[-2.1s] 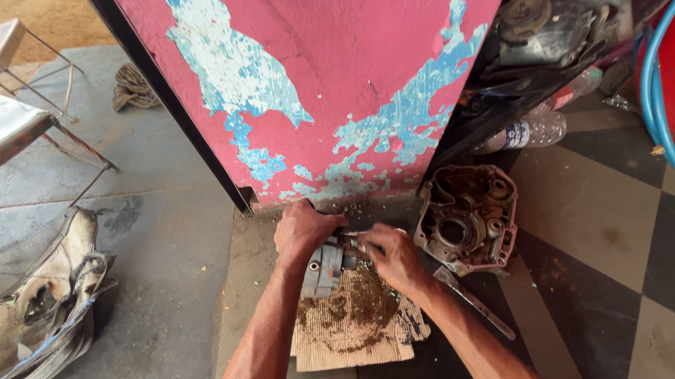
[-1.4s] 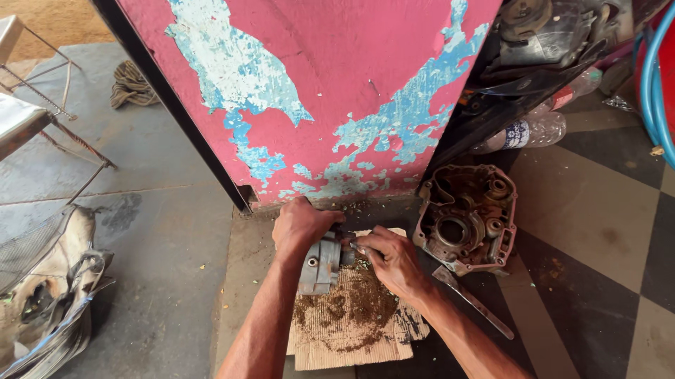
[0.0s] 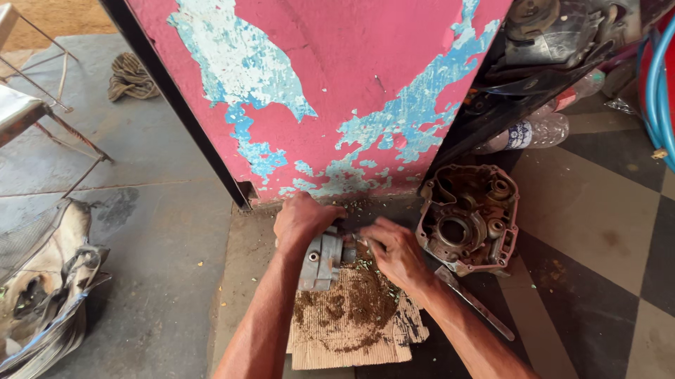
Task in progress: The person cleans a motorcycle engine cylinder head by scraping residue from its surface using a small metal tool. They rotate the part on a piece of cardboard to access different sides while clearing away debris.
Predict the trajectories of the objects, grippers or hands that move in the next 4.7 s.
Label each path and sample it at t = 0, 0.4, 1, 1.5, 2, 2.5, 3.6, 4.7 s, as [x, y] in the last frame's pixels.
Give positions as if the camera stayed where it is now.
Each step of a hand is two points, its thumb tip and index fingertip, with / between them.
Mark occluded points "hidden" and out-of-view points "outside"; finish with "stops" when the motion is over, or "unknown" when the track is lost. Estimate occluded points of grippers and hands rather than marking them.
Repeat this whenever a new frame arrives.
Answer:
left hand: [343, 213]/[314, 211] [342, 212]/[314, 210] [340, 213]/[314, 211] [339, 212]/[311, 210] [339, 214]/[311, 210] [340, 212]/[312, 210] [341, 203]/[304, 191] [349, 235]/[307, 219]
right hand: [368, 240]/[361, 234] [372, 241]/[362, 233] [365, 242]/[356, 236] [369, 242]/[360, 235] [364, 235]/[354, 227] [363, 242]/[354, 233] [359, 245]/[352, 233] [362, 253]/[358, 248]

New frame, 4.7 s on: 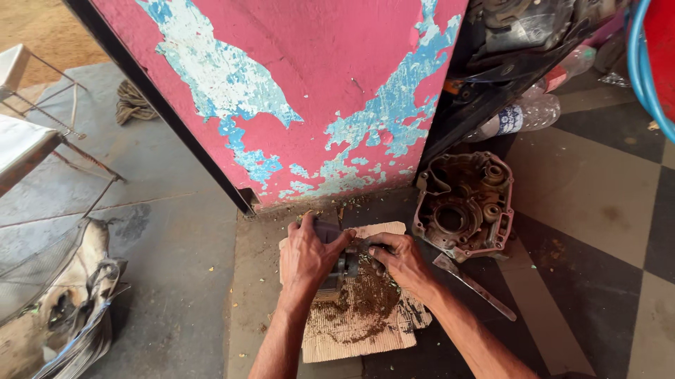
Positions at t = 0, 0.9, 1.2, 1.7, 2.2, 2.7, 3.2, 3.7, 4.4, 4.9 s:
right hand: [368, 251]/[364, 246] [365, 240]/[358, 233] [369, 238]/[360, 228] [368, 243]/[360, 235] [370, 239]/[359, 233] [370, 244]/[365, 237] [370, 240]/[365, 231] [369, 240]/[363, 234] [374, 243]/[368, 239] [371, 242]/[364, 234]

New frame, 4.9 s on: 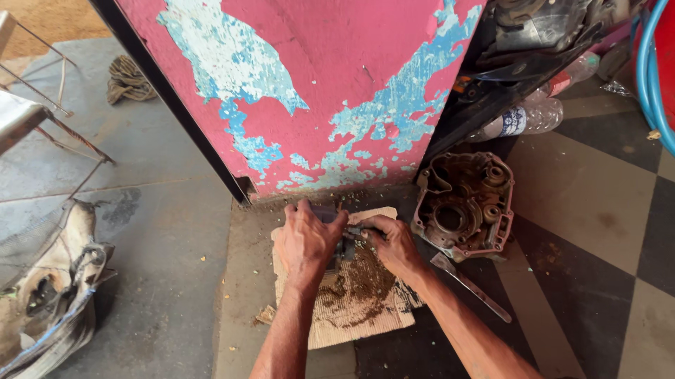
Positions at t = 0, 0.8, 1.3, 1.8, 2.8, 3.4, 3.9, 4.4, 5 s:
small metal scraping tool: [360, 230] [357, 229] [356, 237] [355, 238] [356, 239] [357, 241] [355, 245] stops
left hand: [345, 215]/[308, 209] [348, 211]/[306, 199] [346, 214]/[310, 207] [346, 214]/[309, 208] [352, 221]/[320, 204] stops
right hand: [366, 233]/[358, 226] [362, 232]/[353, 225] [362, 237]/[351, 230] [359, 241]/[350, 232] [362, 240]/[353, 233] [365, 244]/[353, 238] [362, 247]/[355, 241] [365, 250]/[358, 248] [366, 257]/[362, 258]

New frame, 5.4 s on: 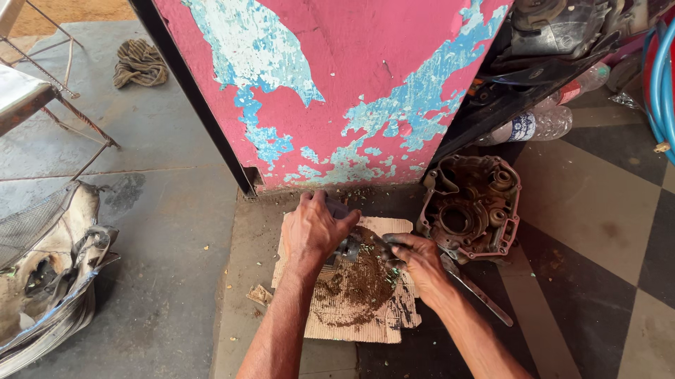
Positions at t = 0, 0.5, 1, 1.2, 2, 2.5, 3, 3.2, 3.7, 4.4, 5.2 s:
small metal scraping tool: [392, 243] [395, 244] [407, 243] [397, 245] [374, 223] [365, 225] [364, 226] [364, 227] [363, 234] [363, 232] [361, 238]
right hand: [390, 247]/[385, 237] [411, 257]/[400, 244] [421, 250]/[411, 245] [409, 251]/[395, 237] [377, 233]/[371, 224] [369, 226]/[362, 217] [372, 229]/[364, 221] [373, 229]/[365, 219] [372, 238]/[365, 226] [376, 242]/[364, 224] [375, 244]/[362, 230]

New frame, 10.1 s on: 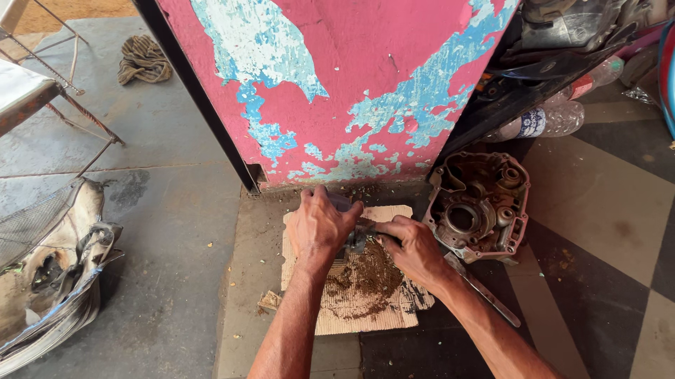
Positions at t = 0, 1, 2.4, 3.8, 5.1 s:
right hand: [383, 241]/[375, 230] [380, 234]/[373, 224] [375, 229]/[365, 218] [386, 241]/[379, 232] [384, 241]/[372, 229]

